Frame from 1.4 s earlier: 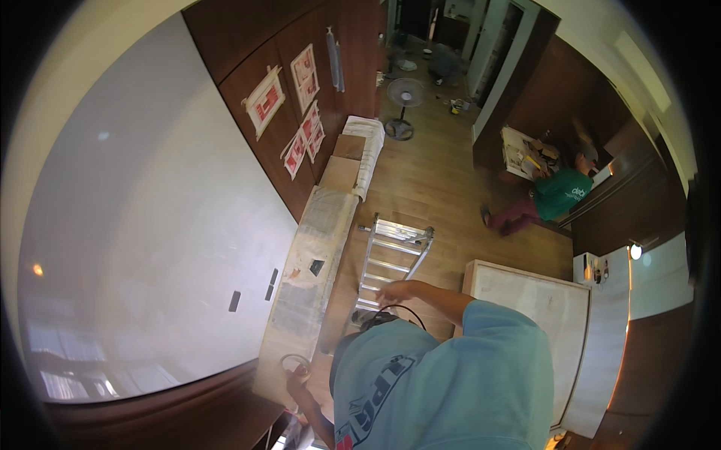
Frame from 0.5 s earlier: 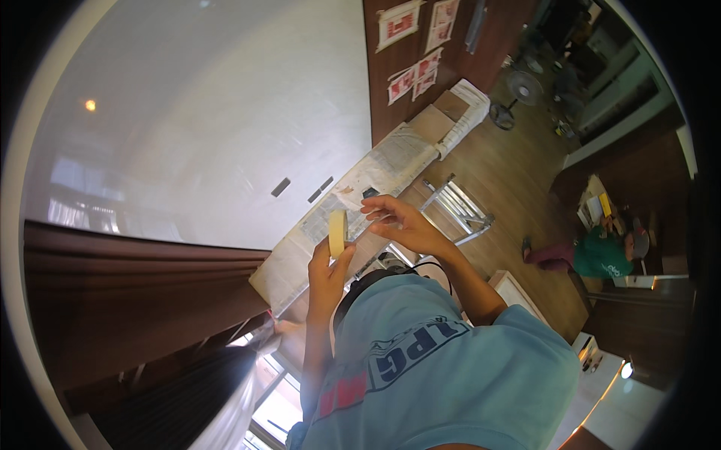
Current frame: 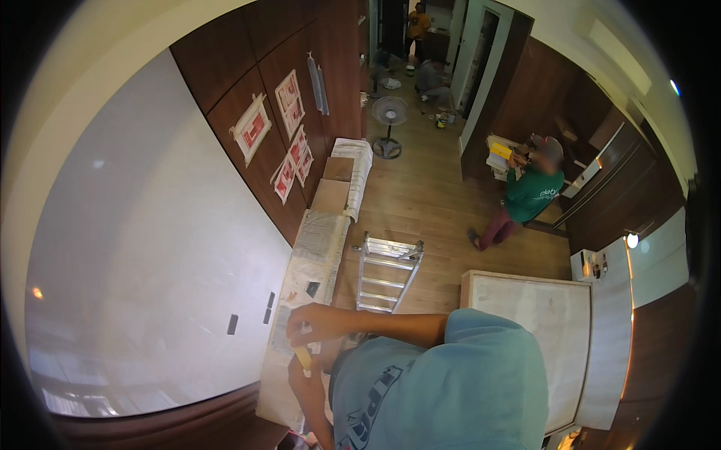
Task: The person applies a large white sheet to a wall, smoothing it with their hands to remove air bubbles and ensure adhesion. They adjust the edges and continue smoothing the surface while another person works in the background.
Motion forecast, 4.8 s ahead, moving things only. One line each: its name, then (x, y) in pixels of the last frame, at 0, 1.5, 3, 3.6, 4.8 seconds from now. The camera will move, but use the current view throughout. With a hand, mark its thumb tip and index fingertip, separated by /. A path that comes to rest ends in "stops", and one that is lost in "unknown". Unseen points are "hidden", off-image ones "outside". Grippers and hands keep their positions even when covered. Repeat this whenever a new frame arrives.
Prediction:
roll of beige masking tape: (303, 357) hidden (319, 362) hidden (297, 355)
left hand: (317, 361)/(307, 353) outside/(419, 446) outside (299, 357)/(284, 343) (292, 347)/(292, 344)
right hand: (295, 345)/(291, 335) (308, 336)/(310, 332) (316, 354)/(315, 352) (311, 345)/(308, 342) (300, 330)/(295, 320)

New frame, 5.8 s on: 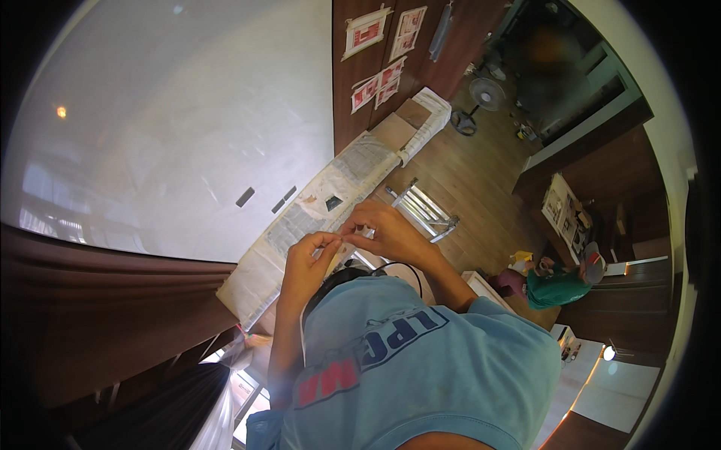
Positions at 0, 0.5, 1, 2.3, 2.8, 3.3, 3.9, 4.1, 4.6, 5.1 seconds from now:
roll of beige masking tape: (337, 258) (339, 264) (334, 271) (319, 274) (315, 276) (312, 275) (318, 276) stops
left hand: (337, 243)/(337, 240) (328, 242)/(327, 248) (313, 236)/(317, 242) (310, 261)/(291, 250) (303, 260)/(283, 249) (295, 255)/(281, 246) (298, 254)/(285, 244) (300, 253)/(288, 243) (309, 256)/(297, 244) (305, 255)/(294, 244)
right hand: (349, 240)/(351, 234) (342, 244)/(344, 238) (338, 244)/(339, 236) (325, 259)/(316, 246) (320, 267)/(311, 254) (316, 265)/(308, 252) (318, 261)/(313, 255) (319, 256)/(316, 249) (321, 249)/(321, 244) (323, 244)/(325, 240)

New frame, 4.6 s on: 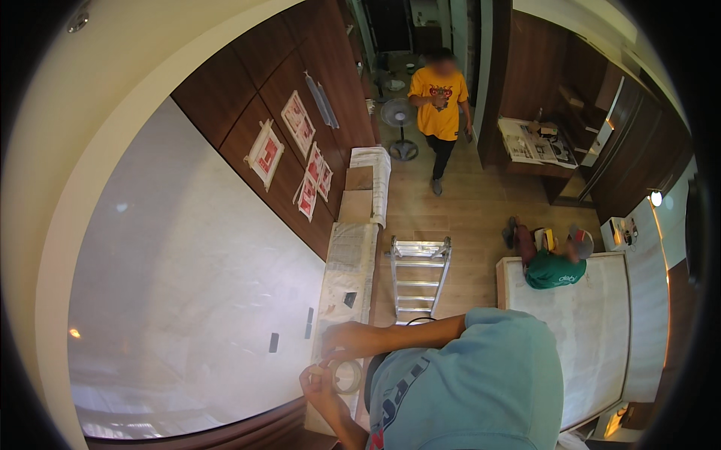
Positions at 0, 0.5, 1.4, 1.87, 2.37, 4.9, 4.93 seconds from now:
roll of beige masking tape: (345, 376) (345, 377) (344, 389) (339, 389) (338, 407) (327, 380) (326, 379)
left hand: (328, 370)/(315, 367) (326, 371)/(314, 367) (327, 384)/(318, 380) (320, 382)/(310, 383) (320, 402)/(311, 404) (321, 372)/(300, 363) (321, 371)/(300, 362)
right hand: (330, 363)/(329, 358) (328, 359)/(329, 354) (327, 348)/(332, 343) (329, 336)/(328, 334) (167, 155)/(161, 151) (301, 372)/(295, 365) (301, 371)/(295, 363)

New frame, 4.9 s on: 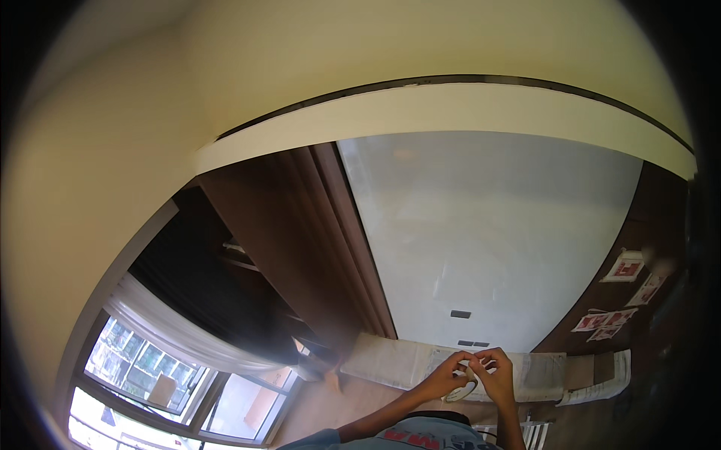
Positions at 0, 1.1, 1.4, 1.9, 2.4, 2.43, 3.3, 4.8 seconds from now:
roll of beige masking tape: (458, 386) (462, 378) (486, 383) (497, 397) (504, 408) (505, 406) (502, 388) (518, 390)
left hand: (465, 381)/(475, 360) (457, 384)/(466, 357) (458, 381)/(466, 361) outside outside outside outside (522, 394)/(525, 383)
right hand: (470, 365)/(476, 358) (469, 372)/(472, 373) (484, 374)/(488, 375) (496, 389)/(501, 391) (504, 399)/(510, 402) (505, 398)/(511, 402) (494, 389)/(498, 392) (555, 382)/(553, 384)

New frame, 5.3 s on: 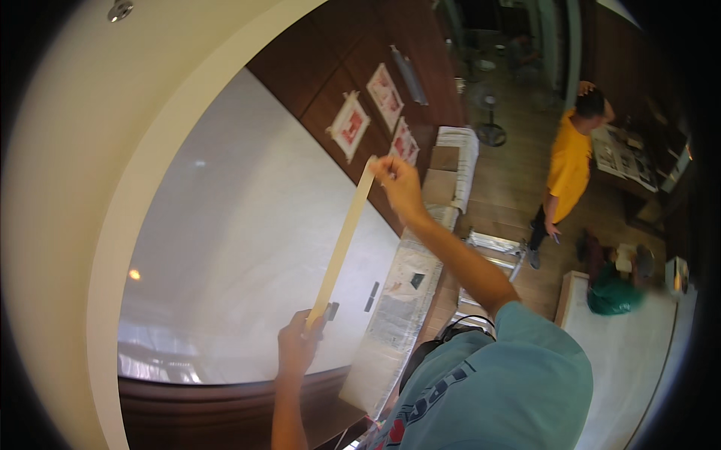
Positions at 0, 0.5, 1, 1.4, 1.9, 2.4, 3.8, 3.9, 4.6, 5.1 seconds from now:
roll of beige masking tape: (312, 324) (216, 297) (150, 232) (146, 203) (141, 209) (144, 204) stops
left hand: (321, 320)/(317, 313) (216, 304)/(209, 282) (151, 240)/(149, 222) (141, 235)/(142, 214) (142, 232)/(141, 214) (141, 232)/(140, 214) (138, 238)/(138, 215) stops
right hand: (370, 168)/(371, 173) (287, 81)/(291, 84) (243, 62)/(246, 64) (237, 63)/(241, 64) (237, 61)/(239, 63) (237, 62)/(239, 64) (239, 63)/(239, 62) (238, 63)/(239, 62) (238, 62)/(240, 62) (237, 58)/(244, 58)

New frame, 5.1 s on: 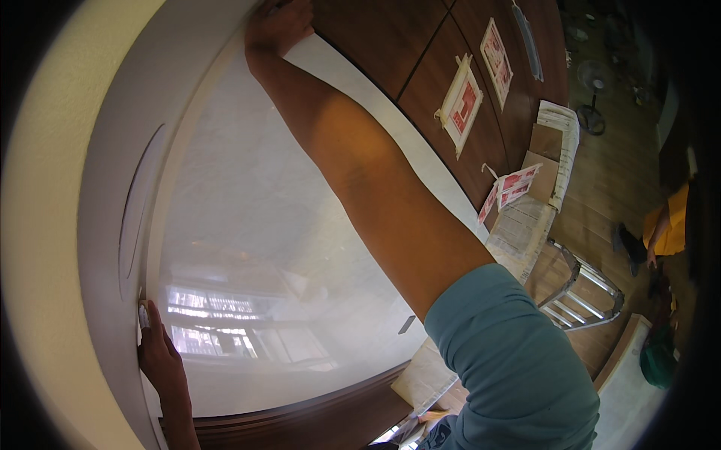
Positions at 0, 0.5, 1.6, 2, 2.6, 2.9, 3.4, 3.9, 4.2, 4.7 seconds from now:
roll of beige masking tape: (144, 319) (144, 320) (147, 313) (148, 313) (154, 322) (157, 327) (162, 334) stops
left hand: (159, 331)/(149, 303) (159, 327)/(145, 297) (160, 318)/(145, 288) (158, 323)/(145, 292) (159, 327)/(146, 295) stops
right hand: outside (271, 12)/(284, 5) (223, 86)/(220, 67) (220, 89)/(218, 68) (226, 90)/(226, 63) (231, 85)/(237, 56) (254, 42)/(256, 17) (251, 47)/(250, 25) (250, 44)/(251, 17) (249, 44)/(250, 17)

